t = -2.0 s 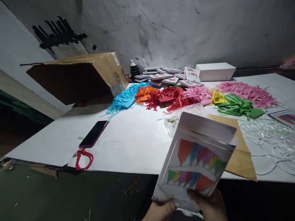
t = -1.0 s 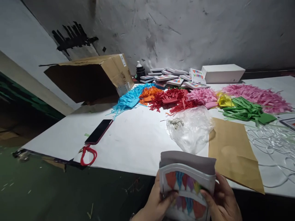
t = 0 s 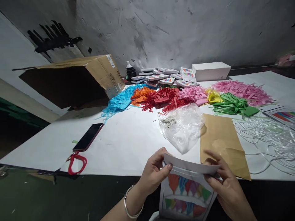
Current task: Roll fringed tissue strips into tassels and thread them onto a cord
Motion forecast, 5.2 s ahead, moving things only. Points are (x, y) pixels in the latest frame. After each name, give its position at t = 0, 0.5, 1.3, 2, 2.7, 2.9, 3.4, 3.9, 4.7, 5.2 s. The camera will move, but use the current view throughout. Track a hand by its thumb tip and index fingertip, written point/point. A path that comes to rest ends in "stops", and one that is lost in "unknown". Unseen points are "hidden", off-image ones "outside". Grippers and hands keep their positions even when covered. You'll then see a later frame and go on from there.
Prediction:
printed tassel garland box: (188, 192) (190, 195) (183, 192) (182, 191) (168, 133) (170, 129) (161, 129) (175, 126) (178, 135) (177, 140)
left hand: (172, 164)/(170, 160) (176, 176)/(180, 177) (179, 178)/(176, 159) (179, 178)/(181, 170) (162, 121)/(157, 109) (167, 117)/(159, 121) (160, 117)/(159, 112) (170, 116)/(172, 117) (176, 124)/(178, 126) (178, 128)/(180, 131)
right hand: (206, 173)/(207, 160) (204, 180)/(205, 176) (200, 185)/(193, 172) (206, 183)/(192, 172) (191, 118)/(177, 116) (182, 117)/(178, 120) (165, 121)/(148, 119) (176, 111)/(178, 122) (182, 123)/(181, 133) (184, 134)/(173, 132)

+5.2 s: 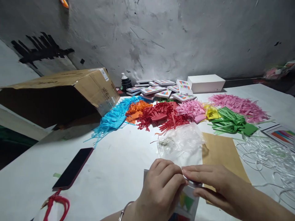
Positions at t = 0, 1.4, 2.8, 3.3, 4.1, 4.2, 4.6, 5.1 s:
printed tassel garland box: (184, 200) (149, 174) (136, 169) stops
tan sticker sheet: (224, 158) (224, 158) (232, 158) (239, 158) (228, 161) (226, 160) (230, 159) (232, 159)
left hand: (184, 180)/(187, 184) (151, 142)/(151, 140) (239, 182)/(238, 159) (220, 158)/(204, 137) (220, 160)/(216, 160) (218, 160)/(214, 159) (214, 156)/(204, 141) (234, 171)/(237, 169)
right hand: (192, 189)/(179, 184) (124, 209)/(130, 176) (244, 174)/(247, 165) (253, 178)/(256, 168) (239, 178)/(235, 171) (239, 177)/(234, 171) (238, 175)/(236, 169) (241, 182)/(245, 169)

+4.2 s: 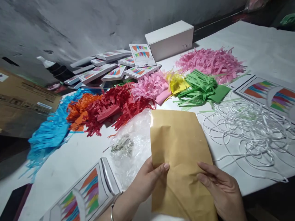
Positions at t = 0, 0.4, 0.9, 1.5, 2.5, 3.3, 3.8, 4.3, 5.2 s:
printed tassel garland box: (81, 198) (81, 198) (81, 198) (81, 198) (81, 198) (81, 198) (81, 198) (91, 219) outside
tan sticker sheet: (181, 163) (184, 162) (184, 164) (183, 164) (185, 175) (192, 165) (168, 161) stops
left hand: (171, 165)/(172, 157) (164, 163)/(154, 142) (187, 180)/(192, 174) (180, 176)/(187, 176) (182, 178)/(184, 183) (184, 159)/(188, 152) (134, 213)/(139, 195) (102, 184)/(102, 167) outside
right hand: (199, 175)/(196, 164) (198, 172)/(197, 163) (198, 188)/(201, 172) (198, 180)/(197, 172) (203, 183)/(189, 178) (216, 194)/(224, 199) (192, 173)/(207, 154) unknown

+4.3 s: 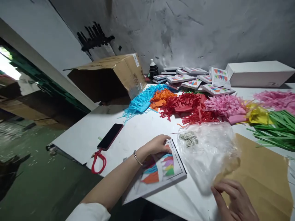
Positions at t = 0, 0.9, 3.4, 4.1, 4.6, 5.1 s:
printed tassel garland box: (156, 171) (164, 199) (192, 154) (178, 72) stops
left hand: (172, 153)/(171, 142) (163, 171)/(168, 167) (170, 198)/(176, 166) (208, 166)/(219, 167) unknown

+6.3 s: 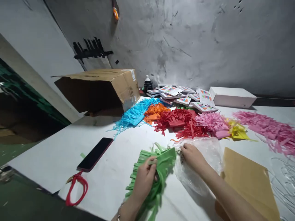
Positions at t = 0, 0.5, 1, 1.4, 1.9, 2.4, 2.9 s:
stack of green fringed tissue: (157, 172) (156, 171) (158, 175) (157, 174) (158, 177) (157, 177) (160, 181)
left hand: (158, 159)/(159, 161) (160, 162)/(162, 164) (164, 167)/(164, 170) (163, 168)/(165, 170) (162, 169)/(165, 173) (166, 175)/(170, 168) (162, 175)/(170, 171)
right hand: (181, 152)/(182, 151) (167, 168)/(164, 168) (169, 169)/(168, 171) (167, 175)/(163, 172) (173, 171)/(172, 168) (174, 173)/(168, 163) (176, 170)/(170, 169)

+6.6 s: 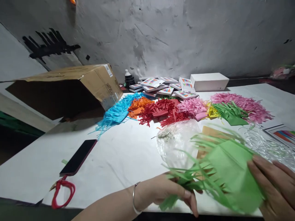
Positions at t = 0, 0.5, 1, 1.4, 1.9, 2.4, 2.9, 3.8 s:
single green fringed tissue sheet: (226, 172) (168, 180) (174, 179) (170, 182) (168, 182) (172, 183) (168, 182) (165, 179)
left hand: (189, 196)/(198, 200) (137, 169)/(135, 155) (169, 211)/(171, 179) (164, 211)/(168, 185) (160, 193)/(164, 192) (160, 192)/(164, 191) (158, 190)/(164, 190) (155, 171)/(156, 164)

